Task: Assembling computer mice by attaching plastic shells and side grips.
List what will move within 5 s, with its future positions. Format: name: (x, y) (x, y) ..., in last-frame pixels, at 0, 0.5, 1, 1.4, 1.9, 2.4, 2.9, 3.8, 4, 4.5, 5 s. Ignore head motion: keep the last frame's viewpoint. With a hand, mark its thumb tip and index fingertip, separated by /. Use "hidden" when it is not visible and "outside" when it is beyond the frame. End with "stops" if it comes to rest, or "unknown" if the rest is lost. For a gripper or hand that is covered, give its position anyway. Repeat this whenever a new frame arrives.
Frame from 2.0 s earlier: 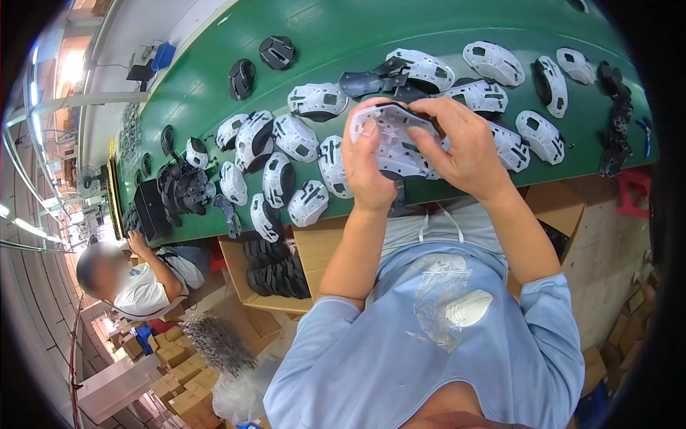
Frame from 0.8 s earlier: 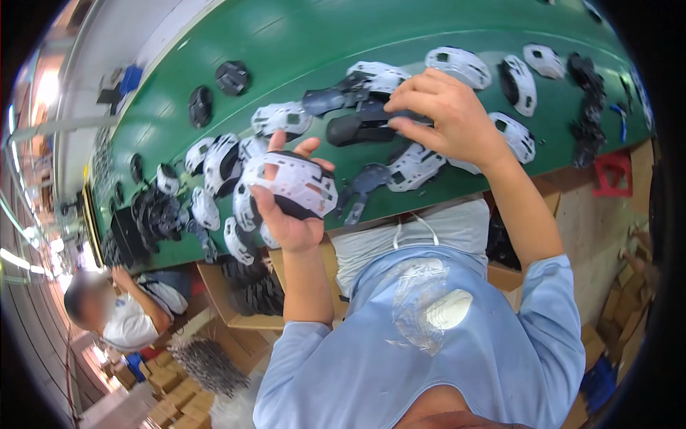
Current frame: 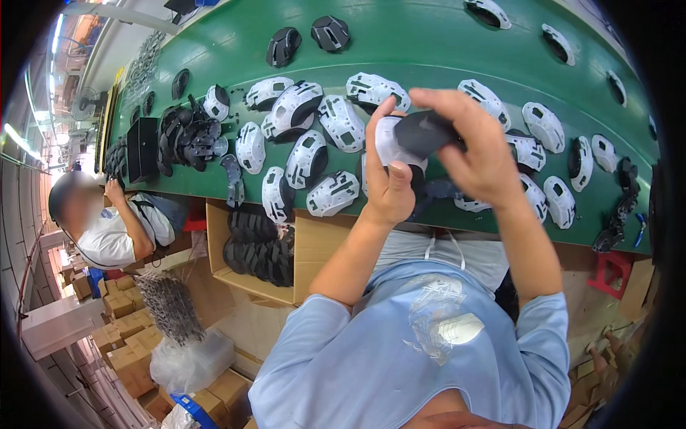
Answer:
white mouse shell with black sides: (397, 148) (424, 144) (405, 158) (405, 159) (409, 152) (409, 147) (411, 151) (431, 137) (409, 144) (438, 159) (440, 165)
black mouse top cover: (429, 131) (436, 149) (414, 155) (424, 158) (428, 152) (429, 142) (435, 148) hidden hidden hidden hidden
left hand: (395, 165)/(383, 99) (438, 187)/(415, 102) (382, 136)/(412, 99) (388, 142)/(426, 106) (403, 141)/(425, 102) (359, 119)/(408, 109) (372, 122)/(424, 120) (415, 131)/(456, 120) (353, 125)/(434, 106) (385, 101)/(468, 127) (404, 103)/(465, 128)
right hand: (453, 137)/(420, 93) (443, 170)/(442, 126) (462, 168)/(471, 122) (443, 183)/(435, 163) (434, 192)/(440, 147) (428, 196)/(437, 164) (449, 196)/(450, 159) (447, 180)/(458, 149) (472, 213)/(487, 181) (470, 208)/(470, 189) (462, 215)/(463, 201)

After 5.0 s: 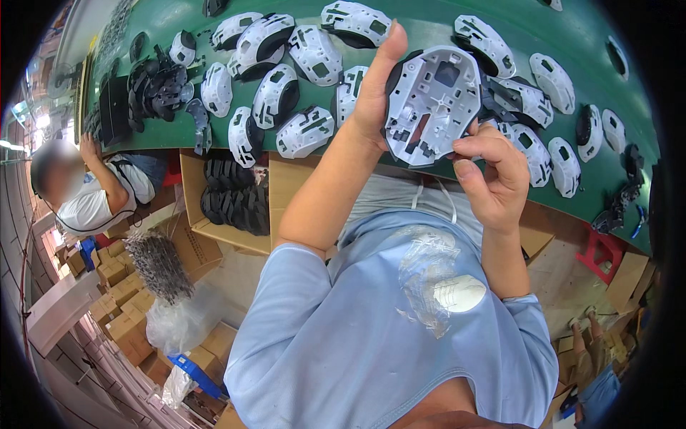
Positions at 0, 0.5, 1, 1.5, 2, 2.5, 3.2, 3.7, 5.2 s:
white mouse shell with black sides: (431, 105) (392, 74) (372, 85) outside (357, 15) (357, 36) outside stops
white mouse shell with black sides: hidden hidden hidden outside outside outside outside outside (485, 104)
black side grip: hidden hidden hidden hidden hidden hidden hidden (638, 176) (517, 114)
left hand: (386, 28)/(461, 62) (311, 50)/(394, 15) (302, 77)/(381, 26) outside outside outside outside outside (477, 61)/(472, 56)
right hand: (454, 163)/(456, 145) (467, 135)/(484, 90) (442, 141)/(451, 95) (503, 154)/(504, 125) (485, 81)/(504, 47) (466, 81)/(480, 54) (559, 174)/(565, 161) (636, 185)/(642, 180) (525, 113)/(520, 57)

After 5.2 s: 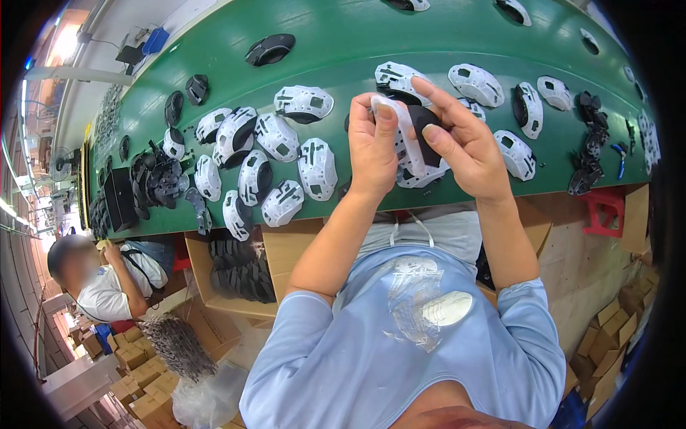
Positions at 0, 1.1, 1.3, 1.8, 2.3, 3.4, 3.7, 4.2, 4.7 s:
white mouse shell with black sides: (407, 134) (406, 145) (394, 134) (385, 136) (360, 159) (355, 143) (352, 143) (349, 135) (337, 114)
black side grip: (427, 131) (416, 123) (401, 109) (415, 124) (379, 156) (354, 118) (352, 119) (348, 110) (330, 114)
left hand: (379, 105)/(385, 99) (401, 132)/(385, 117) (398, 138)/(365, 117) (367, 131)/(348, 118) (357, 172)/(325, 137) (314, 119)/(334, 113) (326, 116)/(347, 116) (303, 120)/(330, 105) (285, 117)/(331, 91)
right hand: (432, 126)/(414, 83) (429, 124)/(433, 111) (417, 118)/(420, 109) (423, 134)/(418, 111) (380, 178)/(383, 152) (364, 128)/(364, 113) (365, 129)/(364, 117) (368, 118)/(369, 103) (373, 117)/(370, 100)

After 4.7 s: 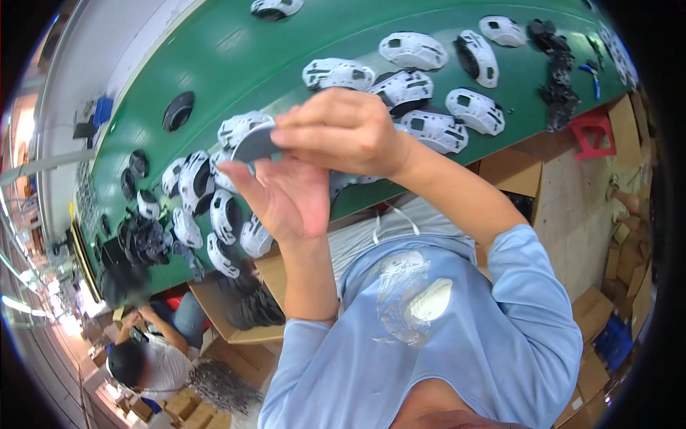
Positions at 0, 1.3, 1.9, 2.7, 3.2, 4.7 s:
white mouse shell with black sides: (263, 145) (302, 195) (301, 176) (303, 170) (303, 166) (323, 164)
black mouse top cover: hidden (375, 116) (335, 157) (314, 159) (316, 153) (344, 175)
left hand: (218, 165)/(257, 119) (268, 208)/(329, 142) (316, 218)/(278, 127) (248, 170)/(277, 125) (250, 168)/(270, 124) (323, 183)/(307, 165)
right hand: (299, 133)/(286, 121) (350, 138)/(337, 78) (328, 191)/(310, 151) (325, 187)/(314, 162) (318, 203)/(309, 149) (331, 180)/(316, 150)

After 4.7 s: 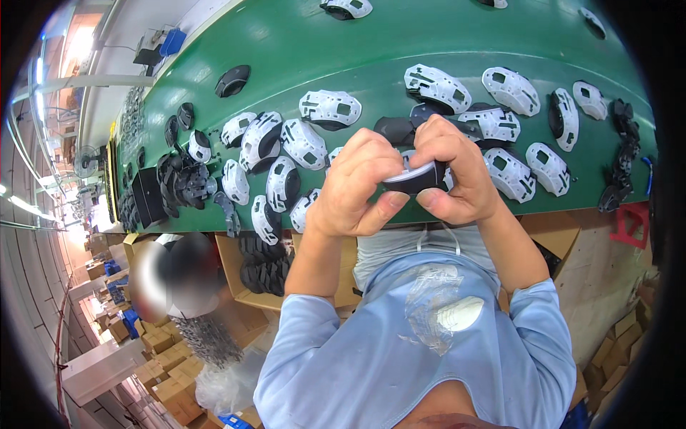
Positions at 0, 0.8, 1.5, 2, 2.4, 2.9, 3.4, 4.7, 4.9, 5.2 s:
white mouse shell with black sides: (414, 175) (313, 82) (265, 56) stops
white mouse shell with black sides: (346, 6) (346, 6) (321, 21) (340, 7) (410, 55) (414, 131) (409, 135) (421, 186) (407, 203) (405, 222)
black side grip: hidden hidden (606, 103) hidden (529, 98) (438, 141) (460, 137) (456, 174) (476, 195) (427, 204)
left hand: (409, 193)/(400, 170) (293, 45)/(303, 48) outside (354, 19)/(317, 8) (398, 35)/(408, 43) (378, 107)/(405, 101) (379, 134)/(395, 108) (430, 195)/(413, 154) (425, 214)/(403, 174) (433, 227)/(407, 191)
right hand: (416, 193)/(416, 161) (440, 145)/(438, 90) (614, 110)/(610, 91) unknown

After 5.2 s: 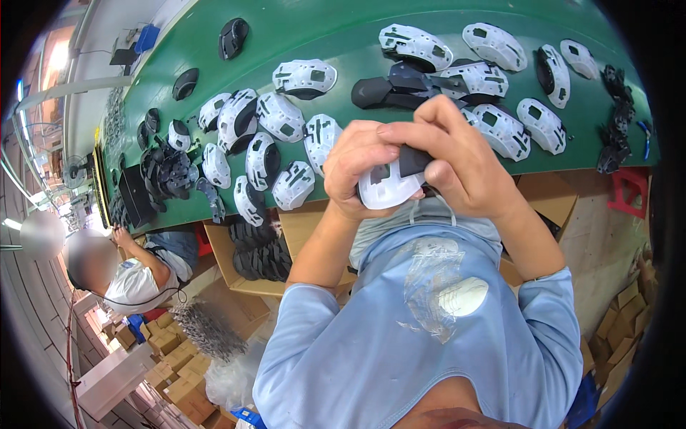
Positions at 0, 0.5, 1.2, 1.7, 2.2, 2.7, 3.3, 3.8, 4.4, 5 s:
white mouse shell with black sides: (390, 182) (385, 176) (382, 166) (384, 153) (373, 137) (381, 101) (294, 165) (311, 156) (340, 134) (346, 142)
black side grip: (414, 161) (406, 158) (404, 149) (386, 121) (382, 105) (376, 98) hidden hidden hidden hidden
black mouse top cover: hidden (409, 78) (409, 78) (409, 78) (409, 78) (409, 78) (407, 77) (365, 56) (355, 128) (354, 137)
left hand: (424, 189)/(391, 150) (392, 195)/(379, 149) (390, 160)/(379, 130) (366, 127)/(380, 109) (324, 120)/(351, 95) (328, 116)/(356, 90) (243, 175)/(287, 121) (258, 191)/(307, 108) (331, 179)/(323, 89) (326, 175)/(346, 88)
right hand: (431, 178)/(394, 121) (424, 187)/(397, 139) (417, 168)/(403, 128) (401, 129)/(401, 114) (406, 122)/(407, 99) (416, 124)/(414, 100) (426, 110)/(418, 88) (374, 93)/(364, 54) (367, 161)/(359, 122) (368, 170)/(360, 135)

